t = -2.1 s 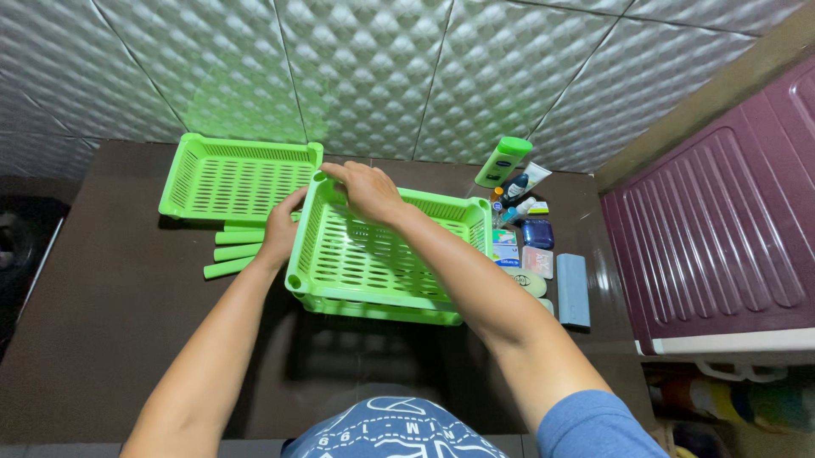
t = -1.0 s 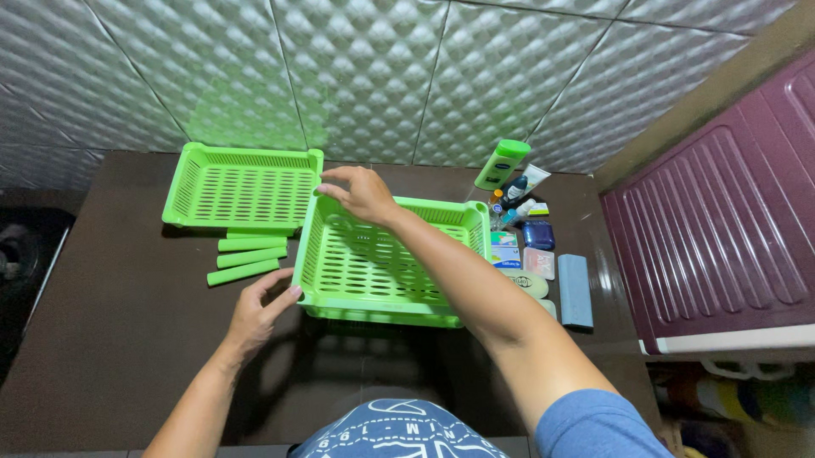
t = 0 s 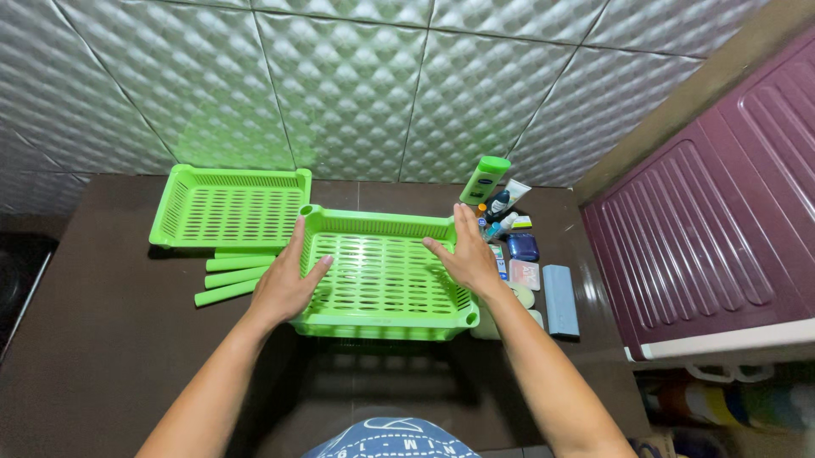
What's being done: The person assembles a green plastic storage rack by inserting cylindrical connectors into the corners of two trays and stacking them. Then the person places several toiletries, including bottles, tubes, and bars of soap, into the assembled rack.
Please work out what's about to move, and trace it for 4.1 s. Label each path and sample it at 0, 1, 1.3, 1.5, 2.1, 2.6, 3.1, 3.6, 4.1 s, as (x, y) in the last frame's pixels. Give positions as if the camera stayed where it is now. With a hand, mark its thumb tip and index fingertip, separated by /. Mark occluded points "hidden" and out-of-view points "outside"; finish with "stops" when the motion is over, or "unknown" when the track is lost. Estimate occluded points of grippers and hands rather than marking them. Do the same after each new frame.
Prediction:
green two-tier plastic rack: (382, 271) (380, 267) (376, 249) (375, 240) stops
green connector tube: (227, 293) (227, 293) (227, 293) (227, 293) (227, 293) (228, 302) (235, 283) (324, 212) (481, 169)
left hand: (331, 259)/(297, 214) (330, 260)/(296, 214) (327, 239)/(294, 198) (327, 229)/(297, 188) (262, 273)/(247, 252) (252, 296)/(256, 279) (235, 291)/(234, 274) (283, 204)/(281, 186) (347, 233)/(323, 198)
right hand: (427, 242)/(462, 204) (434, 265)/(457, 227) (431, 240)/(453, 206) (431, 228)/(452, 197) (455, 224)/(471, 204) (458, 266)/(462, 250) (414, 280)/(415, 264) (357, 262)/(365, 209) (490, 161)/(488, 157)

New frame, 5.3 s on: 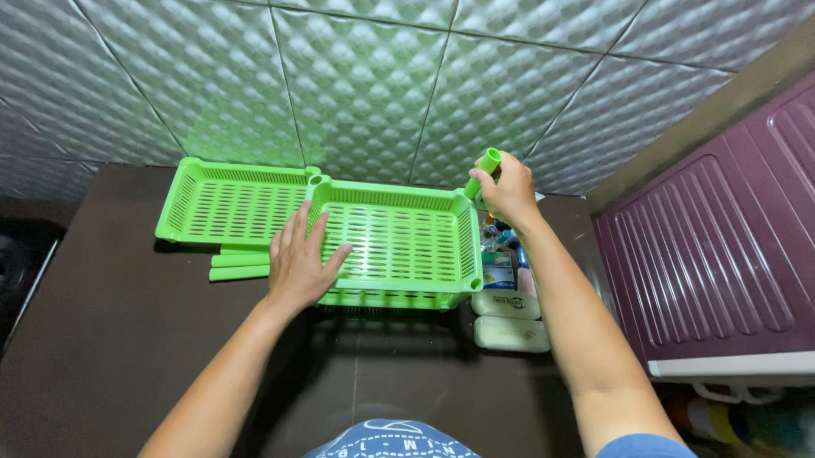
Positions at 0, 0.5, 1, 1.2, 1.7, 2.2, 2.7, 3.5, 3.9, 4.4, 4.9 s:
green connector tube: (241, 272) (241, 272) (241, 272) (241, 272) (243, 278) (243, 282) (210, 249) (527, 208) (499, 264) (489, 273) (488, 276)
green connector tube: (242, 260) (242, 260) (242, 260) (242, 260) (242, 260) (242, 260) (242, 260) (242, 260) (247, 262) (245, 275) (214, 191)
left hand: (348, 246)/(323, 211) (270, 233)/(260, 206) (262, 250)/(265, 228) (266, 264)/(261, 252) (264, 283)/(274, 265) (263, 284)/(271, 269) (186, 228)/(164, 201) (235, 237)/(216, 236) (234, 256)/(187, 273) (231, 264)/(221, 265) (203, 183)/(174, 162)
right hand: (474, 171)/(480, 165) (466, 189)/(471, 180) (483, 217)/(494, 201) (489, 223)/(495, 211) (485, 232)/(489, 219) (478, 234)/(479, 223) (426, 240)/(425, 222) (543, 194)/(539, 183) (504, 262)/(496, 249) (511, 278)/(486, 254) (517, 288)/(484, 260)

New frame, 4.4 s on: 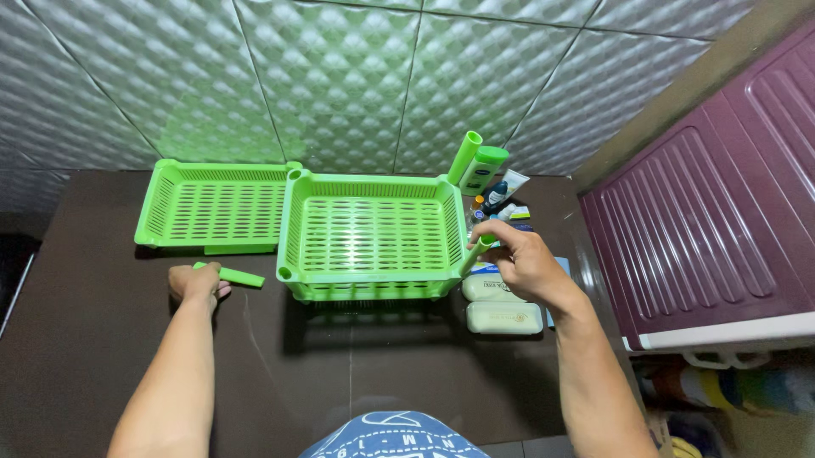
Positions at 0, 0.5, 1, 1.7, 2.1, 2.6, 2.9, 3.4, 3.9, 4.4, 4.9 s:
green connector tube: (230, 275) (187, 189) (273, 152) (286, 154) stops
green connector tube: (238, 249) (238, 249) (238, 249) (238, 249) (238, 249) (238, 249) (234, 248) (170, 253) (226, 261) (254, 262) (268, 258)
left hand: (217, 266)/(207, 267) (177, 182)/(144, 163) (274, 142)/(255, 106) (292, 147)/(283, 113) (208, 207)/(198, 196) (220, 248)/(188, 246) (222, 253)/(207, 257) (156, 250)/(127, 249) (240, 237)/(222, 214) (261, 240)/(239, 226) (282, 246)/(259, 230)
right hand: (500, 260)/(473, 237) (506, 270)/(471, 244) (500, 265)/(472, 241) (498, 265)/(471, 239) (495, 262)/(472, 240) (490, 262)/(473, 239) (491, 265)/(472, 241) (489, 262)/(475, 238) (488, 263)/(475, 239) (488, 262)/(475, 237) (479, 262)/(472, 238)

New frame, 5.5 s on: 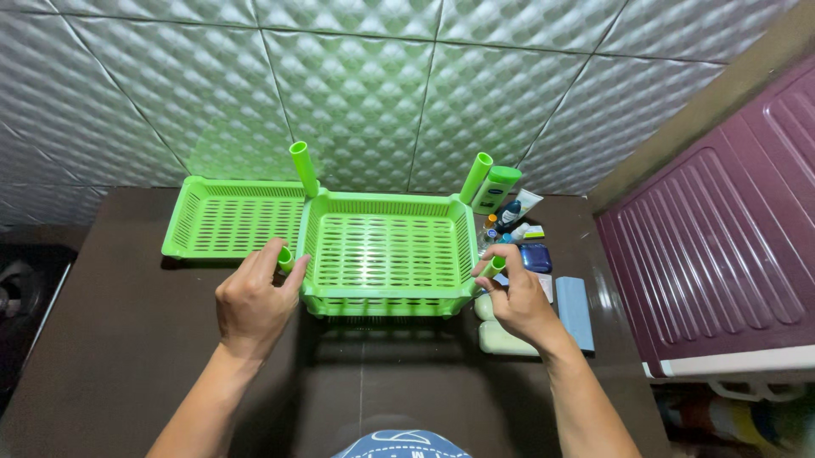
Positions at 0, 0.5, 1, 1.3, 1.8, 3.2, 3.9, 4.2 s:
green slotted plastic tray: (239, 221) (239, 221) (239, 221) (246, 215) (237, 219) (439, 171) (425, 193) (421, 195)
left hand: (304, 259)/(283, 242) (222, 244)/(220, 227) (230, 239)/(228, 251) (244, 239)/(239, 237) (231, 254)/(223, 246) (287, 180)/(307, 178) (299, 179)/(321, 174) (297, 180)/(322, 177)
right hand: (481, 279)/(489, 257) (481, 278)/(489, 254) (480, 278)/(490, 238) (475, 285)/(501, 228) (476, 286)/(507, 229) (511, 198)/(498, 171) (504, 193)/(488, 186) (501, 193)/(487, 185)

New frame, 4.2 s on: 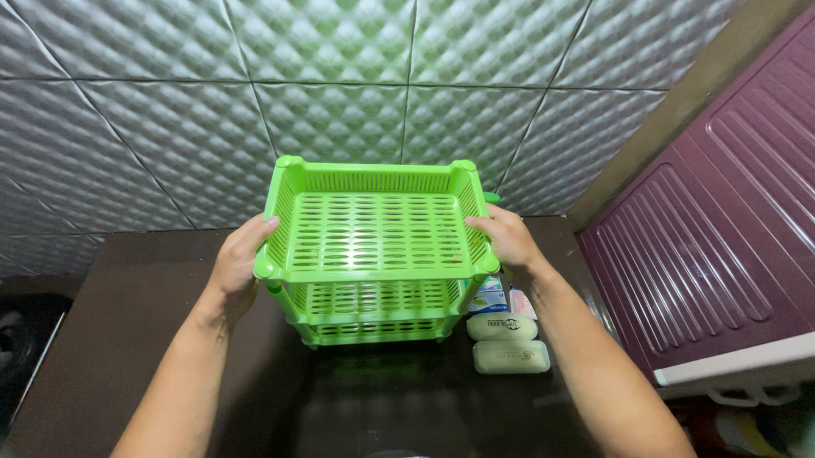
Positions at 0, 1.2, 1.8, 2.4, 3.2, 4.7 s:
green slotted plastic tray: (377, 225) (372, 229) (374, 234) stops
left hand: (271, 219)/(297, 215) (254, 188)/(267, 179) (286, 177)/(295, 180) (296, 194)/(273, 162) (337, 229)/(308, 179) (257, 266)/(280, 237)
right hand: (471, 219)/(457, 213) (452, 168)/(451, 155) (451, 178)/(454, 170) (450, 177)/(465, 157) (431, 221)/(452, 184) (551, 348)/(582, 323)

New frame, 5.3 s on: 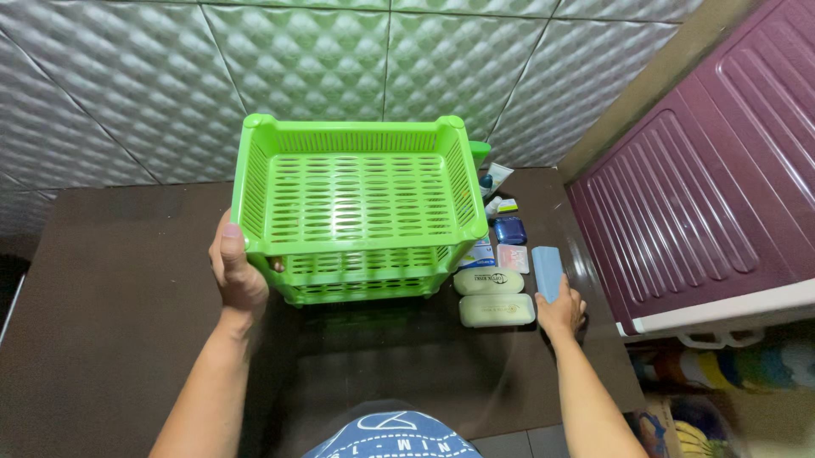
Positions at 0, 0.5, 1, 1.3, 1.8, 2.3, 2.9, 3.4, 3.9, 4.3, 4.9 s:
light blue glasses case: (549, 277) (471, 324) (366, 289) hidden hidden hidden hidden hidden hidden hidden hidden
cream rectangular glasses case: (497, 310) (497, 310) (497, 310) (497, 310) (497, 310) (497, 310) (497, 310) (497, 310) (497, 310) (491, 310) (392, 298)
right hand: (537, 297)/(564, 274) (483, 353)/(493, 313) (396, 307)/(380, 275) (382, 261)/(380, 237) (372, 239)/(374, 221) (372, 235)/(373, 219) (375, 231)/(373, 220) (374, 244)/(372, 236) (495, 339)/(495, 300) (500, 331)/(491, 293) (409, 314)/(405, 279)

